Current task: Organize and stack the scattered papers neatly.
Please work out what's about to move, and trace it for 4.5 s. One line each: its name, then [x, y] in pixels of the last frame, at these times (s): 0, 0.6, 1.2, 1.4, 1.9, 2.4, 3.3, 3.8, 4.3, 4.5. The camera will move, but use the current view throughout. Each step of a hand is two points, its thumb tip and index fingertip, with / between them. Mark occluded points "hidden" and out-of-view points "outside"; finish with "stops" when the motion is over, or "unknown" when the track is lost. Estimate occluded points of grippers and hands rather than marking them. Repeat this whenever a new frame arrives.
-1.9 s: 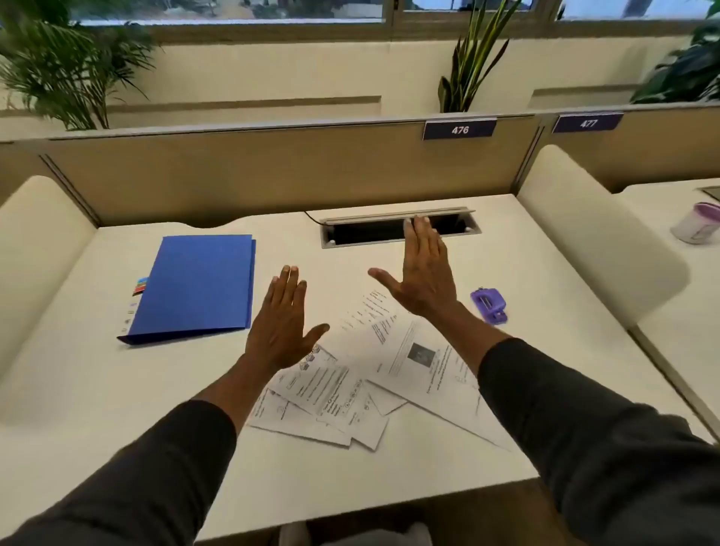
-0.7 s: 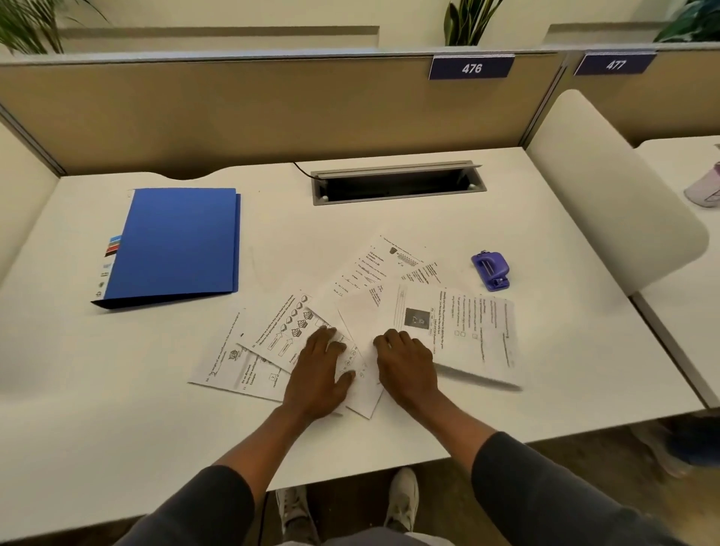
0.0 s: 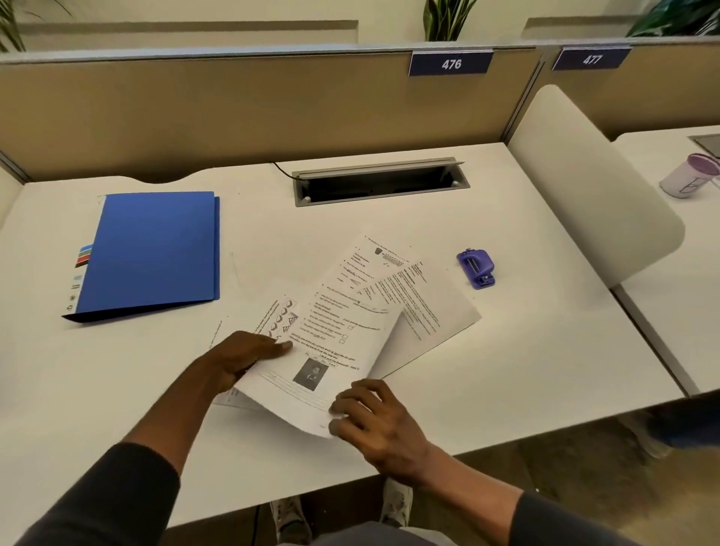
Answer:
printed worksheet topping the paper stack: [366, 265] [366, 265] [366, 265] [366, 265] [353, 282] [342, 294] [219, 394] [225, 399] [258, 386] [272, 388]
printed sheet with dark photo: [324, 349] [263, 340] [271, 366] [253, 336] [190, 339] [166, 361] hidden hidden hidden hidden
typed letter sheet: [419, 310] [394, 312] [332, 323] [281, 363] [235, 368] [221, 381] hidden hidden hidden hidden
worksheet with wavy pattern: [276, 323] [276, 323] [276, 323] [276, 323] [276, 323] [276, 323] [276, 323] [336, 358] [365, 354] [375, 369]
left hand: [292, 352]/[287, 353] [228, 369]/[240, 350] [239, 376]/[253, 359] [255, 344]/[261, 359] [211, 403]/[223, 383] [206, 415]/[213, 393] [174, 375]/[211, 380] [227, 400]/[213, 394] [266, 388]/[252, 377] [292, 385]/[277, 371]
right hand: [343, 416]/[339, 418] [361, 375]/[386, 335] [354, 369]/[340, 354] [346, 402]/[315, 403] [372, 336]/[371, 308] [356, 355]/[362, 329] [310, 421]/[288, 419] [341, 348]/[362, 310] [357, 352]/[360, 343] [357, 350]/[364, 358]

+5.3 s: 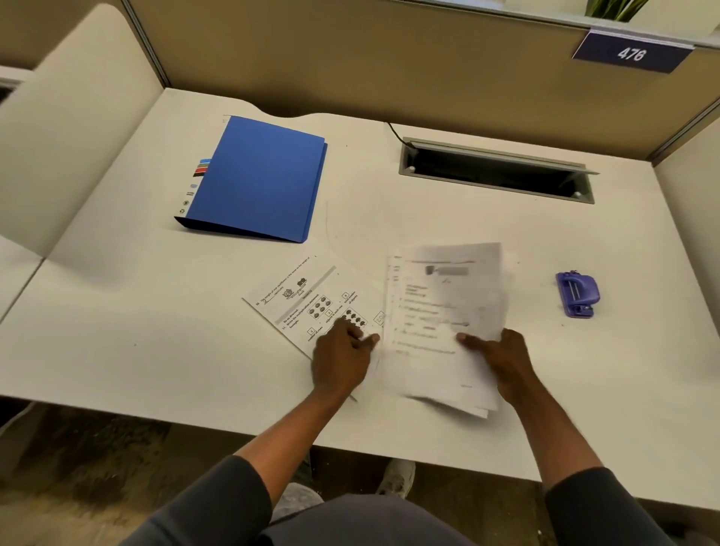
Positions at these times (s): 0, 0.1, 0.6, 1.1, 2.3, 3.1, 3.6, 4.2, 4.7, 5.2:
printed worksheet topping the paper stack: [442, 321] [473, 310] [510, 270] [402, 327] [407, 280] [409, 265] [408, 274] [414, 273] [417, 272] [374, 322]
worksheet with counting pictures: [321, 315] [327, 317] [357, 335] [326, 307] hidden hidden hidden hidden hidden hidden
left hand: [376, 338]/[360, 338] [346, 328]/[324, 322] [357, 333]/[325, 289] [337, 316]/[308, 311] [373, 274]/[371, 248] [380, 275]/[374, 254] [381, 292]/[365, 264] [388, 294]/[377, 273] [382, 297]/[377, 275] [339, 322]/[343, 307]
right hand: [456, 339]/[468, 330] [486, 323]/[498, 315] [512, 296]/[526, 283] [420, 336]/[432, 319] [430, 292]/[437, 276] [426, 285]/[441, 269] [423, 298]/[432, 286] [424, 304]/[435, 290] [439, 298]/[443, 285] [447, 314]/[450, 295]

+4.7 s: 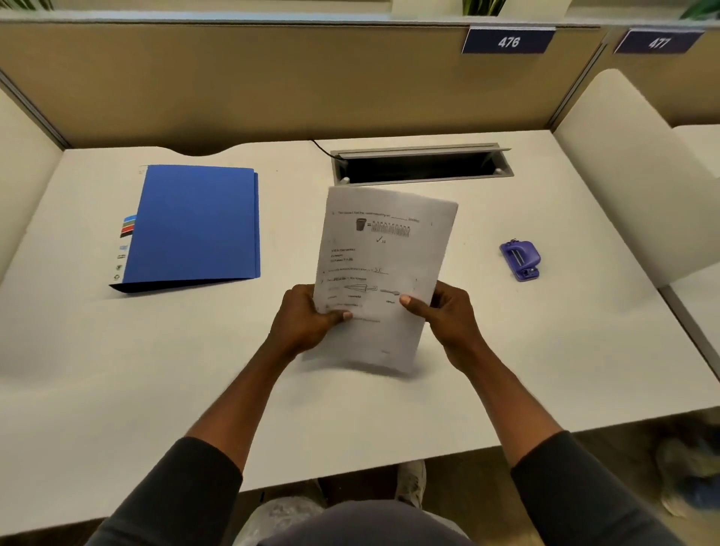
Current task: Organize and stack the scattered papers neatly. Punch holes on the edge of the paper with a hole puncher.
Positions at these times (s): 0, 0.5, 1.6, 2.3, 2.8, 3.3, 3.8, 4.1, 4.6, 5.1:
printed worksheet topping the paper stack: [377, 279] [351, 338] [458, 272] [484, 262] [490, 262] [489, 267] [491, 271] stops
left hand: [350, 311]/[339, 291] [314, 347]/[314, 331] [443, 270]/[433, 265] [468, 255]/[458, 245] [472, 256]/[462, 247] [471, 260]/[459, 252] stops
right hand: [403, 298]/[404, 284] [414, 312]/[413, 293] [480, 308]/[488, 305] [529, 306]/[538, 301] [533, 263]/[550, 250] [525, 265]/[532, 259] [526, 264]/[532, 259] [527, 251]/[537, 254] [521, 210]/[527, 219] [521, 221]/[525, 223]

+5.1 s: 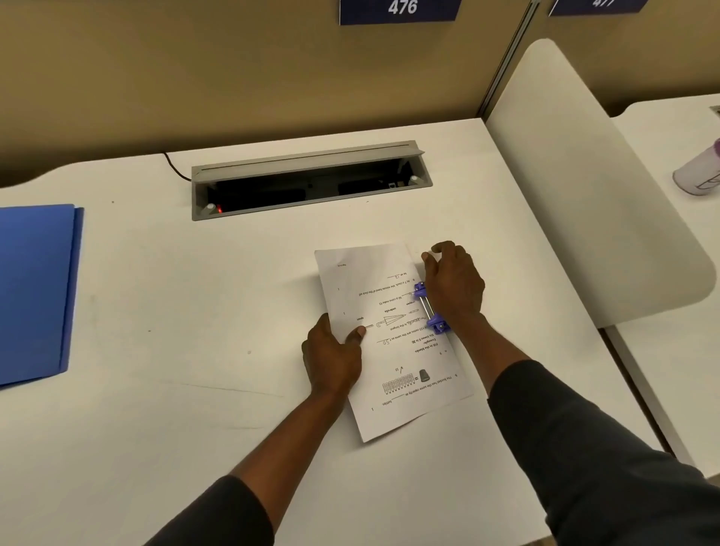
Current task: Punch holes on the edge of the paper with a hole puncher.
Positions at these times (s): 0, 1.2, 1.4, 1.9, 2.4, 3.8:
printed worksheet topping the paper stack: [390, 332] [392, 332] [393, 333] [390, 333] [320, 345] [313, 437]
left hand: [359, 326]/[346, 316] [362, 326]/[347, 313] [362, 325]/[347, 313] [360, 327]/[345, 317] [296, 345]/[281, 337] [220, 504]/[227, 501]
right hand: [430, 255]/[438, 255] [419, 250]/[433, 254] [407, 289]/[428, 273] [422, 305]/[435, 284] [425, 302]/[457, 283] [374, 349]/[367, 340]

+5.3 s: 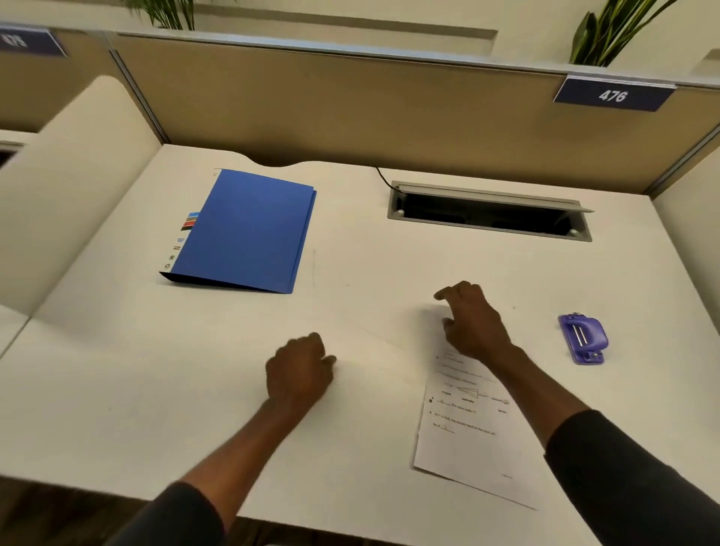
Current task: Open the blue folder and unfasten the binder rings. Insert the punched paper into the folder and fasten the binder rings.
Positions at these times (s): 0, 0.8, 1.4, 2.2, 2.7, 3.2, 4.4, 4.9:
blue ring binder folder: [245, 231] [259, 233] [265, 259] [253, 352] [250, 359] [244, 353] stops
left hand: [332, 353]/[318, 356] [211, 292]/[202, 269] [175, 285]/[181, 272] [147, 412]/[159, 418] [181, 408]/[164, 418] [245, 374]/[245, 367] [243, 372]/[244, 362] [295, 369]/[291, 362]
right hand: [451, 324]/[441, 298] [282, 318]/[288, 287] [276, 331]/[295, 309] [280, 375]/[299, 351] [280, 382]/[297, 355] [271, 383]/[263, 356] [266, 382]/[270, 360] [428, 403]/[430, 390]

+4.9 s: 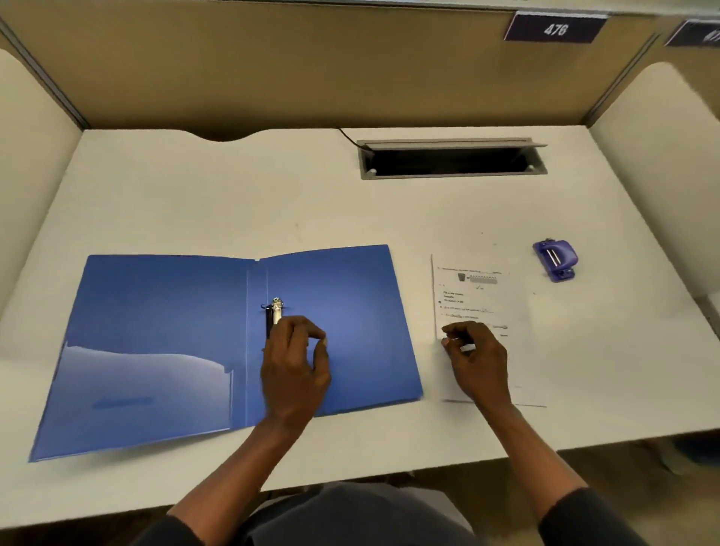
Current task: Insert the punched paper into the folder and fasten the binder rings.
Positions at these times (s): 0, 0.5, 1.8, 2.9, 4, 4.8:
printed worksheet topping the paper stack: [484, 321] [479, 332] [485, 328] [318, 314] [324, 311] [332, 309]
left hand: [321, 340]/[316, 334] [471, 312]/[446, 303] [468, 299]/[462, 296] [272, 305]/[268, 298] [277, 343]/[266, 337] [280, 336]/[270, 334]
right hand: [446, 344]/[448, 332] [492, 365]/[501, 344] [493, 364]/[502, 345] [335, 323]/[342, 309] [337, 320]/[344, 304] [344, 317]/[353, 302]

